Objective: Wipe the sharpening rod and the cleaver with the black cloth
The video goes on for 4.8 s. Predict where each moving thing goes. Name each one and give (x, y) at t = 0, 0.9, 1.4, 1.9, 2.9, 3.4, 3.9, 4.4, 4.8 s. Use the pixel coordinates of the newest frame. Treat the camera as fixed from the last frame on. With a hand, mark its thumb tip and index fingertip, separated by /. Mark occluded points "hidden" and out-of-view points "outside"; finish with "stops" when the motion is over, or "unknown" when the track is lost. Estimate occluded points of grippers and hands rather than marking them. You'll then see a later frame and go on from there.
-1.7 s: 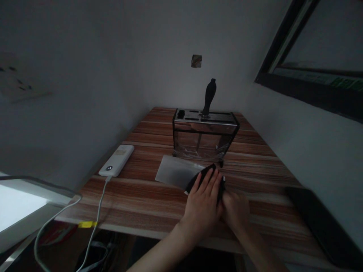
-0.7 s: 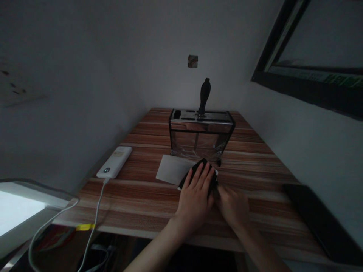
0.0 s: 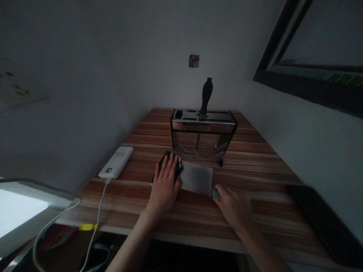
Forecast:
steel cleaver: (192, 178) (178, 172) (184, 173) (184, 174) (192, 177) (203, 179) (186, 172) stops
black cloth: (167, 166) (192, 176) (202, 179) (204, 179) (189, 172) (181, 169) (207, 178) stops
left hand: (177, 176)/(178, 158) (206, 191)/(208, 170) (223, 199)/(222, 175) (224, 199)/(222, 174) unknown
right hand: (218, 194)/(215, 190) (219, 193)/(215, 189) (223, 193)/(218, 194) (225, 193)/(219, 195) (218, 193)/(217, 190) (218, 193)/(215, 190) (225, 193)/(219, 195) stops

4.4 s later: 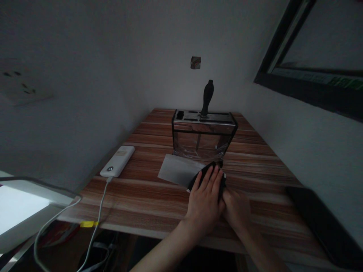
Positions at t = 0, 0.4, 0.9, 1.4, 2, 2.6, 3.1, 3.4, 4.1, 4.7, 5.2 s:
steel cleaver: (185, 173) (185, 171) (182, 171) (182, 172) (179, 171) (192, 178) (191, 177) (190, 176) (192, 170) (259, 150) (306, 88)
black cloth: (206, 178) (205, 177) (201, 176) (200, 177) (197, 173) (170, 165) (166, 163) (156, 160) (146, 161) (193, 185) (201, 198)
left hand: (225, 196)/(222, 172) (223, 194)/(223, 172) (217, 192)/(218, 171) (217, 194)/(217, 172) (211, 187)/(211, 168) (180, 175)/(180, 158) (174, 172)/(174, 156) (159, 166)/(157, 152) (145, 167)/(149, 156) (192, 197)/(203, 185) (207, 226)/(219, 205)
right hand: (224, 194)/(218, 196) (225, 193)/(219, 196) (221, 193)/(215, 191) (221, 193)/(216, 192) (217, 193)/(215, 191) (216, 195)/(214, 190) (217, 194)/(215, 191) (217, 193)/(214, 190) (212, 190)/(215, 187) (284, 189)/(284, 185) (359, 125)/(359, 116)

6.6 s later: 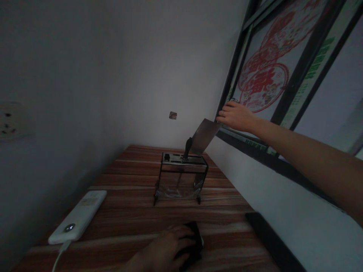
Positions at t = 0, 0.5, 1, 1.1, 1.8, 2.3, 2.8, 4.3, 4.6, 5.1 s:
steel cleaver: (206, 134) (204, 136) (200, 140) (199, 142) (190, 169) (188, 176) (190, 176) (190, 176) (193, 178) (212, 175)
clear knife holder with metal top: (181, 178) (181, 178) (181, 178) (181, 178) (181, 178) (181, 178) (181, 178) (180, 177) (181, 178) (204, 174)
left hand: (185, 261)/(200, 246) (186, 259)/(200, 245) (186, 260)/(200, 246) (186, 260)/(200, 246) (186, 259)/(200, 246) (185, 259)/(199, 245) (186, 259)/(200, 246) (164, 178)/(164, 162) (166, 177)/(164, 162) (188, 175)/(186, 159)
right hand: (222, 119)/(221, 123) (218, 118)/(217, 123) (211, 123)/(213, 126) (208, 126)/(210, 129) (199, 149)/(200, 150) (197, 154)/(198, 155) (198, 152)/(196, 154) (204, 178)/(199, 161) (204, 177)/(201, 160) (226, 175)/(220, 161)

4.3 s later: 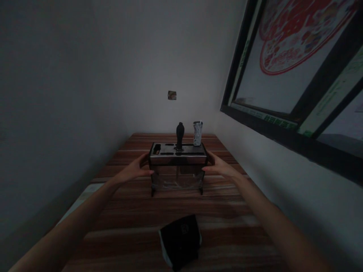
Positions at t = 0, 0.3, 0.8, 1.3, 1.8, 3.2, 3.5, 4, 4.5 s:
steel cleaver: (190, 168) (192, 169) (215, 166) (232, 168) stops
black cloth: (180, 241) (180, 241) (180, 241) (180, 241) (180, 241) (191, 242) (222, 225) (234, 219) (241, 228)
clear knife holder with metal top: (178, 168) (179, 169) (207, 164) (224, 167) stops
left hand: (155, 172)/(157, 154) (157, 171)/(158, 153) (184, 167)/(183, 148) (204, 168)/(201, 150) (204, 167)/(200, 150) (172, 228)/(174, 223) (203, 209)/(206, 206) (214, 207)/(218, 203) (175, 190)/(176, 198)
right hand: (203, 170)/(199, 149) (204, 169)/(201, 148) (233, 166)/(226, 148) (252, 169)/(244, 154) (251, 168)/(245, 155) (202, 222)/(203, 219) (230, 209)/(229, 201) (243, 209)/(242, 200) (200, 204)/(198, 203)

